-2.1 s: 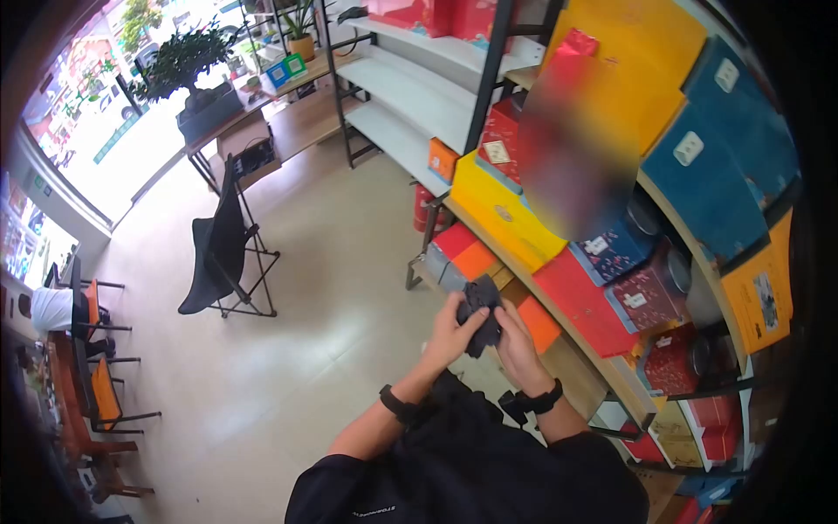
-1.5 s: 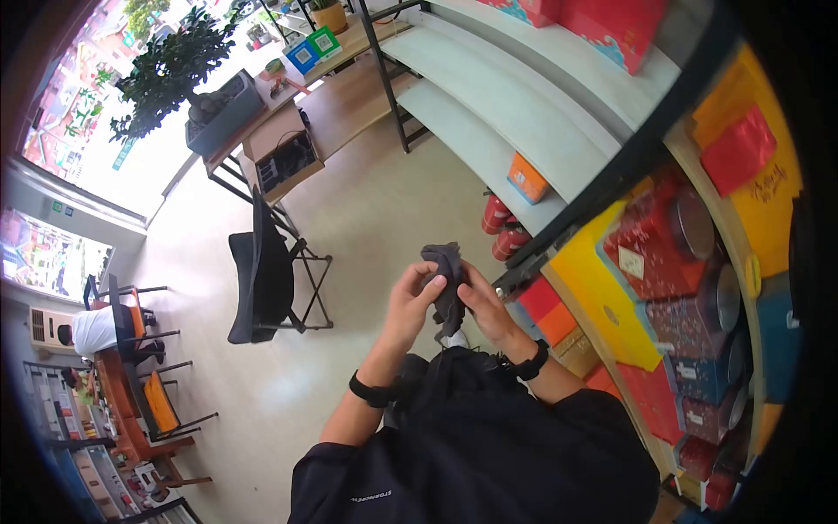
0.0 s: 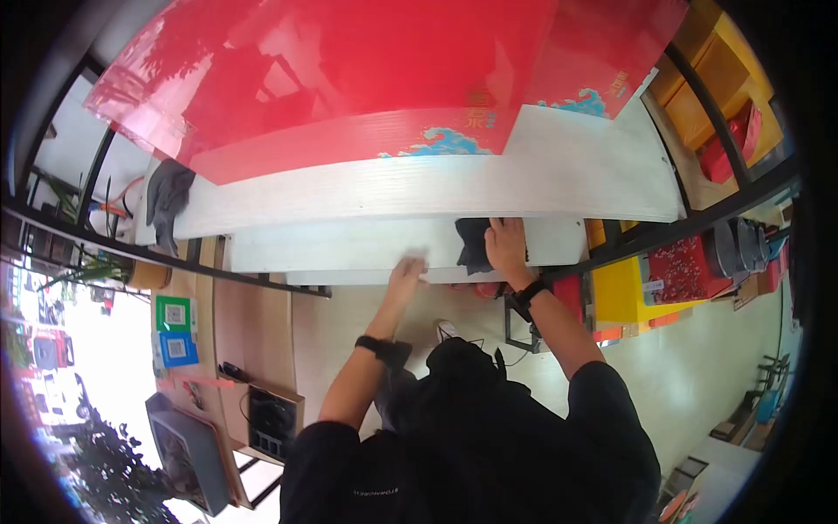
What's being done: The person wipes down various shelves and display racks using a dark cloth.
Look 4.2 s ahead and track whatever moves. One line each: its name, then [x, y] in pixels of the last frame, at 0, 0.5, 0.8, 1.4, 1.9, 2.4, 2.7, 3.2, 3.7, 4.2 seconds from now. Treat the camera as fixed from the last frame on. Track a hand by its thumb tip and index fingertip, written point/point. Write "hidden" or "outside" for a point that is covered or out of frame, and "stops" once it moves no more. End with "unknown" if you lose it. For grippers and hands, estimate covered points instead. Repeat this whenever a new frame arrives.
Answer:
dark folded cleaning cloth: [482, 245] [348, 250] [268, 256] [421, 246] [560, 244] [470, 230] [569, 228] [546, 226] [404, 212] [262, 215]
left hand: [420, 262]/[422, 264] [290, 299]/[301, 305] [268, 310]/[277, 304] [301, 273]/[310, 280] [333, 260]/[339, 262] [333, 260]/[340, 263] [331, 260]/[339, 262] [335, 267]/[342, 267] [318, 271]/[328, 274] [324, 273]/[332, 276]
right hand: [489, 228]/[496, 215] [318, 246]/[329, 228] [246, 263]/[248, 246] [396, 245]/[406, 222] [544, 220]/[559, 210] [451, 205]/[459, 187] [545, 186]/[556, 177] [516, 175]/[542, 172] [390, 178]/[415, 165] [245, 227]/[252, 202]

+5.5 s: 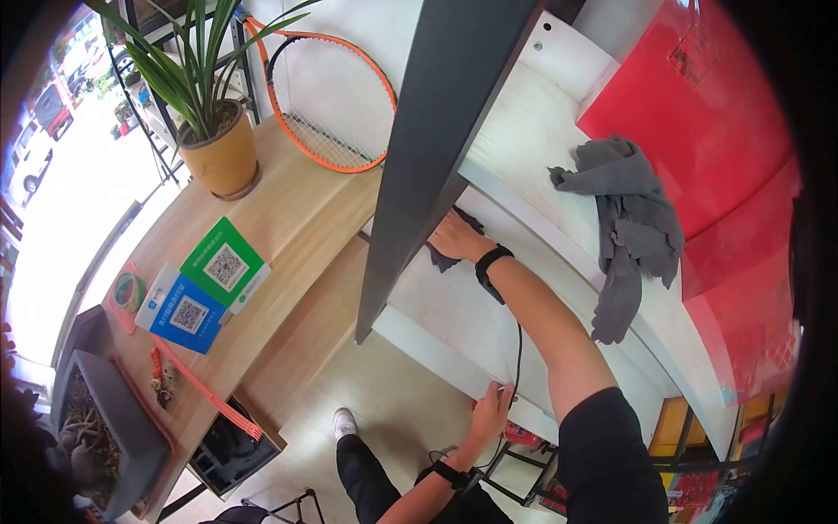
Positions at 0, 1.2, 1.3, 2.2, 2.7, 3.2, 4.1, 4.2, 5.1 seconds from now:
dark folded cleaning cloth: [453, 238] [463, 238] [455, 244] [609, 398] [649, 408] [641, 436] [581, 394] [565, 383] [432, 282]
left hand: [510, 387]/[505, 391] [509, 387]/[504, 391] [508, 388]/[504, 391] [510, 384]/[508, 387] [508, 384]/[505, 384] [510, 383]/[507, 382] [492, 390]/[503, 384] [484, 390]/[496, 381] [467, 361]/[467, 349]
right hand: [420, 232]/[424, 218] [435, 238]/[436, 214] [434, 237]/[439, 214] [615, 385]/[620, 374] [648, 400]/[656, 394] [642, 427]/[647, 421] [565, 399]/[580, 376] [547, 390]/[562, 364] [395, 291]/[399, 258]

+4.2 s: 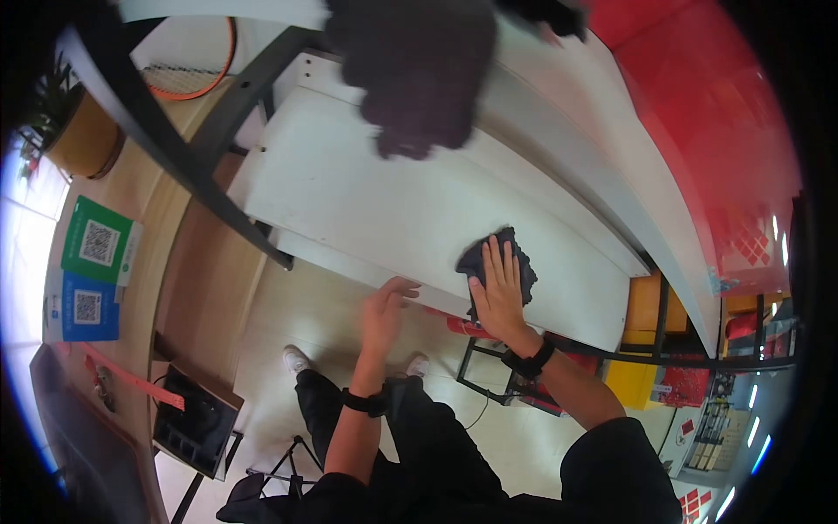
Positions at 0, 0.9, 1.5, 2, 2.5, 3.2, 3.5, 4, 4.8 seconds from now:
dark folded cleaning cloth: [496, 270] [289, 177] [306, 208] [276, 186] [273, 181] [279, 184] [278, 179] [408, 240] [393, 232]
left hand: [394, 293]/[409, 279] [359, 262]/[359, 247] [361, 269]/[364, 260] [356, 261]/[361, 255] [358, 264]/[359, 251] [358, 262]/[360, 254] [356, 262]/[352, 250] [333, 288]/[336, 268] [333, 299]/[338, 287]
right hand: [475, 280]/[488, 246] [250, 200]/[247, 162] [300, 245]/[284, 207] [267, 227]/[245, 194] [263, 228]/[241, 188] [273, 233]/[249, 180] [268, 228]/[250, 175] [394, 287]/[384, 238] [382, 275]/[374, 231]

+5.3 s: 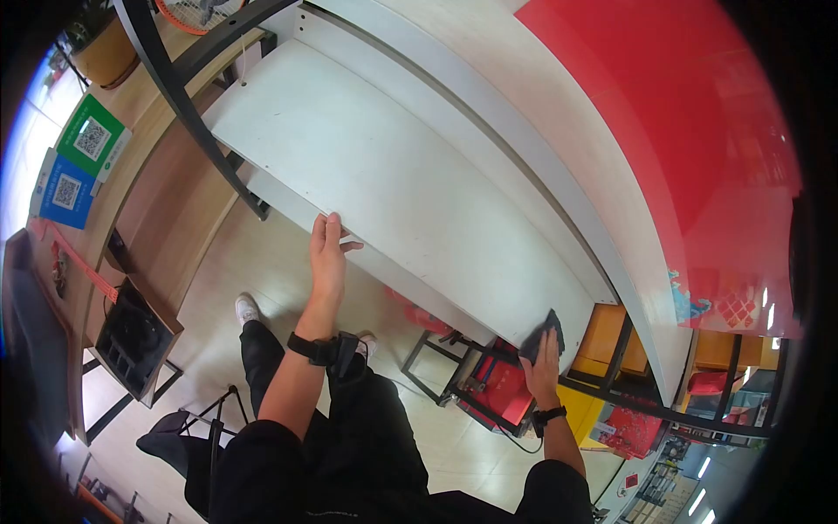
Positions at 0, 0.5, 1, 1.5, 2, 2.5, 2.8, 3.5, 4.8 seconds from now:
dark folded cleaning cloth: [543, 339] [452, 263] [249, 110] [375, 202] [558, 349] [567, 346] [566, 349] hidden [299, 58]
left hand: [335, 214]/[346, 221] [315, 217]/[333, 214] [220, 218]/[239, 222] [291, 235]/[290, 225] [403, 246]/[394, 236] [406, 250]/[388, 243] [408, 249]/[392, 248] [406, 250]/[393, 250] [299, 215]/[299, 200]
right hand: [521, 358]/[544, 330] [424, 292]/[443, 248] [216, 146]/[219, 104] [336, 231]/[354, 187] [536, 353]/[556, 337] [568, 334]/[578, 341] [572, 332]/[582, 339] [582, 285]/[594, 283] [271, 66]/[274, 46]

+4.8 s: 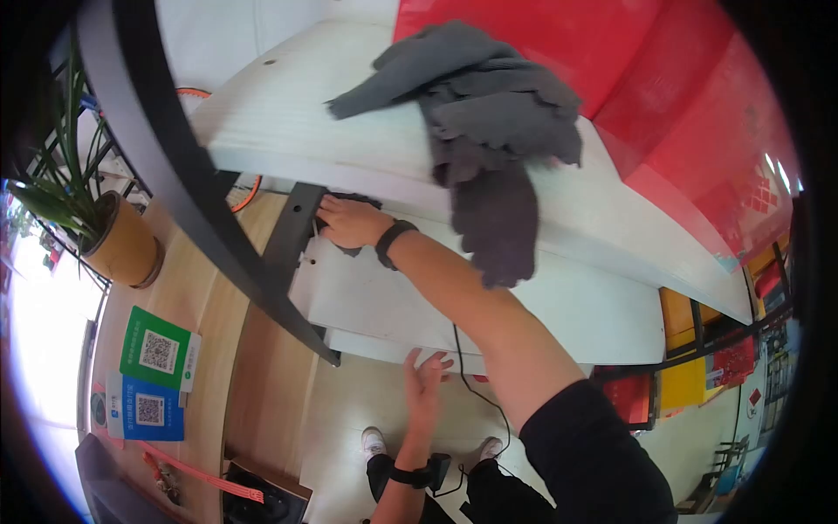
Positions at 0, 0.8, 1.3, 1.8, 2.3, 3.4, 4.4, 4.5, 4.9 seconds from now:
dark folded cleaning cloth: [348, 217] [608, 306] [663, 341] [651, 322] [588, 341] hidden [557, 342] hidden hidden
left hand: [434, 363]/[418, 348] [490, 342]/[471, 340] [499, 341]/[480, 338] [497, 341]/[478, 340] [496, 342]/[478, 341] [499, 341]/[472, 339] [492, 342]/[477, 339] [491, 343]/[477, 340] [496, 342]/[484, 339]
right hand: [326, 233]/[316, 212] [604, 292]/[600, 277] [659, 303]/[661, 295] [639, 322]/[644, 309] [575, 350]/[579, 323] [620, 305]/[625, 291] [559, 343]/[561, 318] [566, 330]/[564, 305] [637, 313]/[641, 300]

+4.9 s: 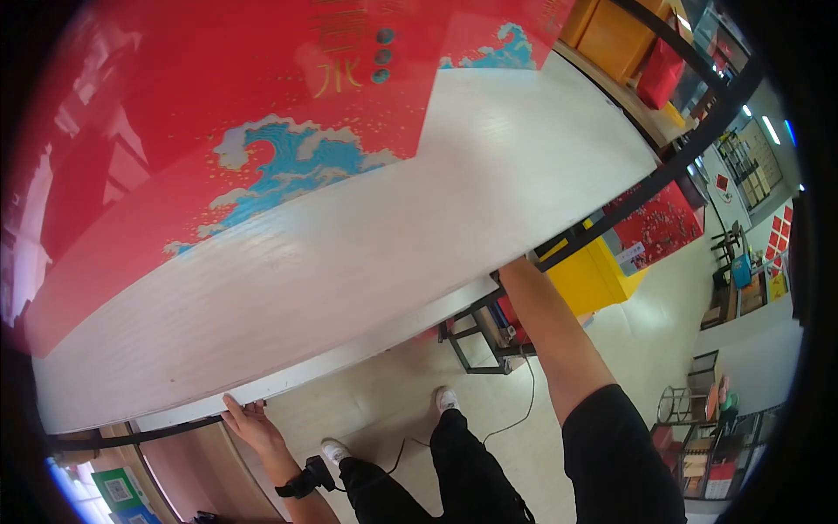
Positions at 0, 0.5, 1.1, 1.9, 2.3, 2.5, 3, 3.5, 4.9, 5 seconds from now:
dark folded cleaning cloth: hidden hidden [512, 250] [448, 292] [301, 347] [230, 372] [135, 412] [192, 399] [444, 412] [476, 343]
left hand: [225, 398]/[228, 393] [225, 399]/[228, 392] [225, 398]/[229, 394] [222, 401]/[227, 393] [205, 441]/[216, 423] [204, 460]/[215, 442] [222, 487]/[234, 470] [227, 498]/[238, 479] [372, 492]/[361, 460] [377, 485]/[366, 456]
right hand: [448, 231]/[449, 209] [391, 261]/[388, 232] [492, 247]/[510, 227] [423, 312]/[427, 279] [291, 380]/[280, 349] [228, 404]/[213, 377] [152, 436]/[133, 426] [217, 414]/[187, 411] [443, 390]/[419, 397] [468, 327]/[453, 326]

